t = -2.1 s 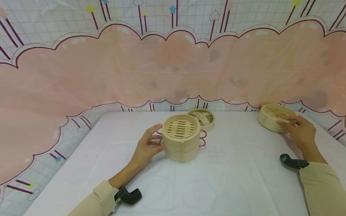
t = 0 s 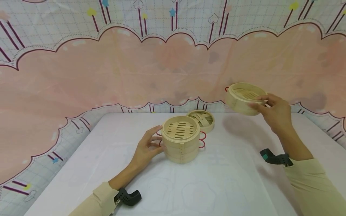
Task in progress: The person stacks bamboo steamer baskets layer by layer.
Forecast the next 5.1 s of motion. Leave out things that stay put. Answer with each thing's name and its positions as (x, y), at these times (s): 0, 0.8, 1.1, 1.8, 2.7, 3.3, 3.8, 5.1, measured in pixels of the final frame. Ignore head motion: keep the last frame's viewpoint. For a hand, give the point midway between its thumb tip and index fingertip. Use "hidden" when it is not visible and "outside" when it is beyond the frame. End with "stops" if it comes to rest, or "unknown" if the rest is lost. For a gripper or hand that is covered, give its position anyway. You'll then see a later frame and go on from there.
bamboo steamer basket with red handles: (246, 99) (232, 97) (225, 96) (209, 101) (197, 106) (193, 113) (190, 116) (182, 120)
right hand: (249, 103) (236, 100) (229, 98) (214, 103) (202, 109) (198, 116) (195, 119) (189, 123)

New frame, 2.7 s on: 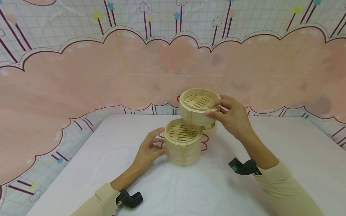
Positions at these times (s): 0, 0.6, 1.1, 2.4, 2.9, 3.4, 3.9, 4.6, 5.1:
bamboo steamer basket with red handles: (200, 107) (196, 114) (192, 117) (185, 121) (185, 122) (180, 126) stops
right hand: (205, 111) (200, 117) (197, 120) (192, 124) (191, 125) (187, 129) (186, 129) (195, 123) (196, 124)

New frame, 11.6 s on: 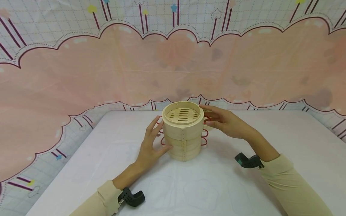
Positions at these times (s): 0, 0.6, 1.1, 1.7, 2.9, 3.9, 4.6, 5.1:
woven bamboo steamer lid: hidden (208, 119) (208, 119) (208, 119) (208, 121) (209, 122) (210, 112) (211, 106)
right hand: (199, 115) (207, 111) (210, 118) (208, 124) (208, 130) (209, 128) (214, 119) (217, 112)

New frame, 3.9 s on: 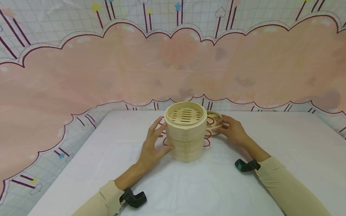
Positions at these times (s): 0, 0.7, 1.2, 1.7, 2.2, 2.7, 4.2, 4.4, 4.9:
woven bamboo steamer lid: (212, 122) (213, 112) (215, 105) (218, 100) (216, 97) (210, 100) (196, 104) (194, 105) (191, 106)
right hand: (212, 128) (217, 119) (220, 112) (225, 107) (225, 103) (221, 106) (208, 111) (206, 111) (203, 112)

